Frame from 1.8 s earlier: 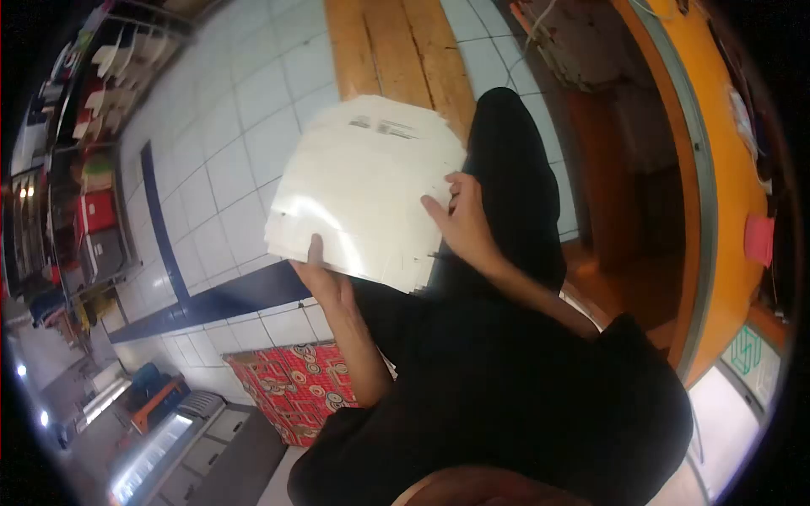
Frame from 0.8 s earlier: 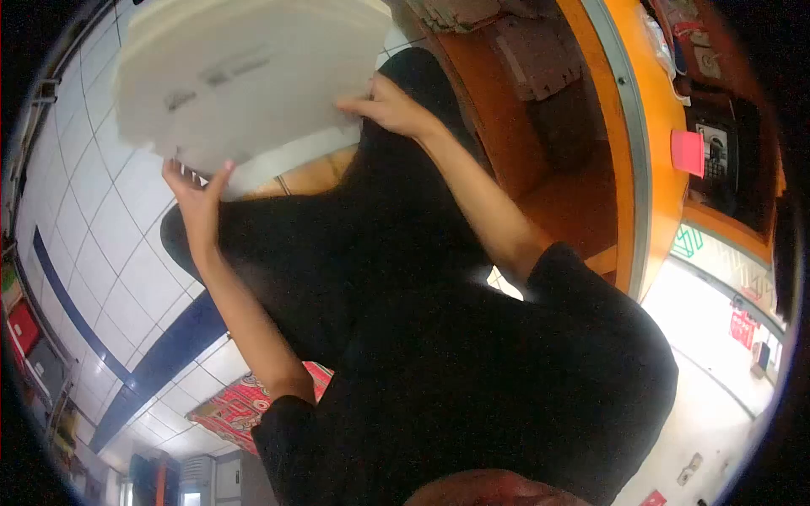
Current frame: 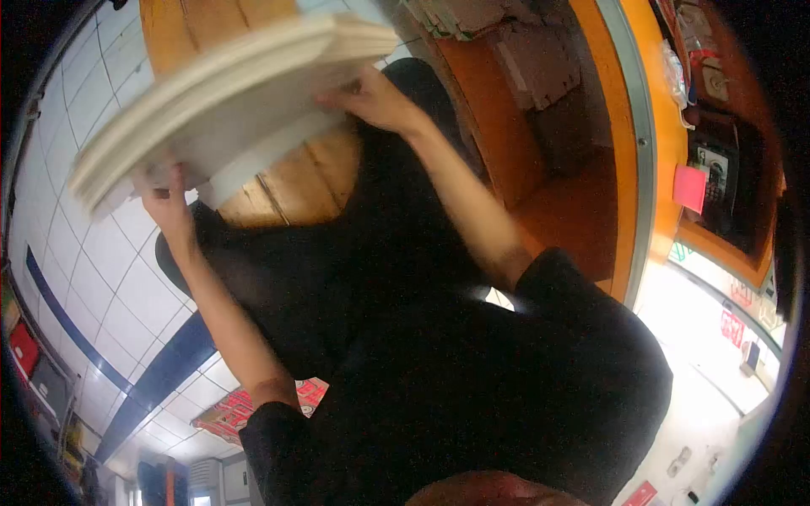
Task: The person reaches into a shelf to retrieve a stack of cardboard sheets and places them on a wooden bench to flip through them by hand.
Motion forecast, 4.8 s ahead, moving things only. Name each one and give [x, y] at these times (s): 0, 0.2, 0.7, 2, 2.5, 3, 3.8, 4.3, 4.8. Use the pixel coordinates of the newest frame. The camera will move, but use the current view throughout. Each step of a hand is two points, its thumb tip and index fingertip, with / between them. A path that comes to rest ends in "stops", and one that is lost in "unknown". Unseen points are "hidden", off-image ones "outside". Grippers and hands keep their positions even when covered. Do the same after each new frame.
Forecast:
stack of white cardboard sheets: [240, 120] [226, 98] [255, 123] [243, 118] [248, 112] [253, 113] [243, 127] [238, 128] [238, 119]
left hand: [178, 161]/[160, 152] [181, 143]/[169, 142] [208, 152]/[189, 162] [188, 168]/[191, 167] [205, 150]/[202, 170] [202, 151]/[189, 168] [164, 176]/[196, 159] [166, 175]/[198, 155] [178, 172]/[199, 155]
right hand: [313, 101]/[318, 58] [305, 82]/[314, 50] [301, 90]/[315, 76] [301, 104]/[334, 81] [294, 179]/[284, 121] [313, 180]/[275, 141] [305, 169]/[279, 147] [294, 161]/[282, 149] [295, 167]/[274, 151]

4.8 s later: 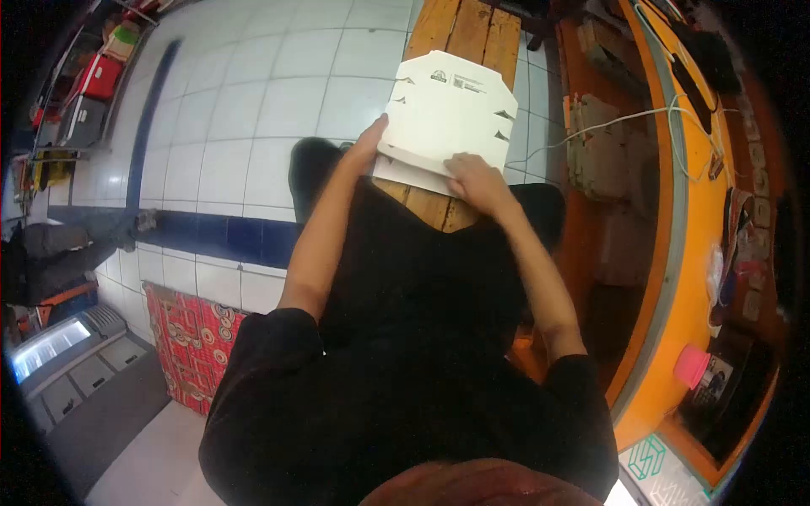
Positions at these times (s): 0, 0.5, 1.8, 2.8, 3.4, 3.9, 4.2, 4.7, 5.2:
stack of white cardboard sheets: [445, 121] [447, 126] [466, 124] [474, 118] [451, 136] [442, 133] [460, 107] [454, 124] [446, 129]
left hand: [386, 109]/[396, 117] [378, 108]/[385, 118] [405, 130]/[387, 112] [403, 128]/[390, 116] [407, 136]/[392, 117] [390, 137]/[389, 123] [396, 115]/[388, 111] [391, 114]/[385, 115] [388, 136]/[381, 129]
right hand: [452, 177]/[448, 158] [464, 166]/[462, 156] [503, 154]/[531, 144] [505, 150]/[527, 138] [493, 149]/[503, 144] [493, 149]/[500, 140] [510, 142]/[519, 130] [502, 142]/[504, 132] [489, 145]/[485, 150]

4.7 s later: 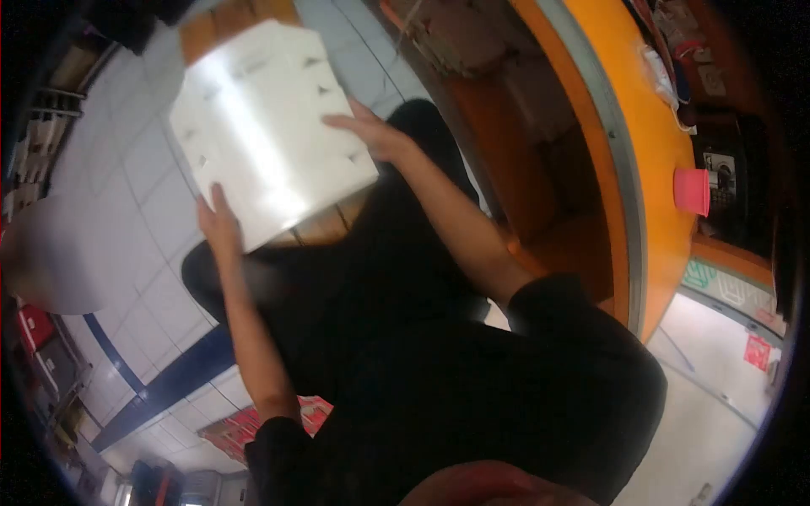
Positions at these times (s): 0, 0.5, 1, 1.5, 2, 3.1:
stack of white cardboard sheets: [272, 137] [278, 139] [265, 152] stops
left hand: [216, 182]/[216, 182] [237, 192]/[230, 189] [221, 190]/[214, 192] [222, 190]/[217, 191] [223, 189]/[218, 191] [240, 208]/[226, 179]
right hand: [323, 114]/[325, 97] [325, 118]/[329, 122] [317, 117]/[328, 108] [320, 117]/[327, 110] [319, 117]/[325, 113] [313, 135]/[309, 116]

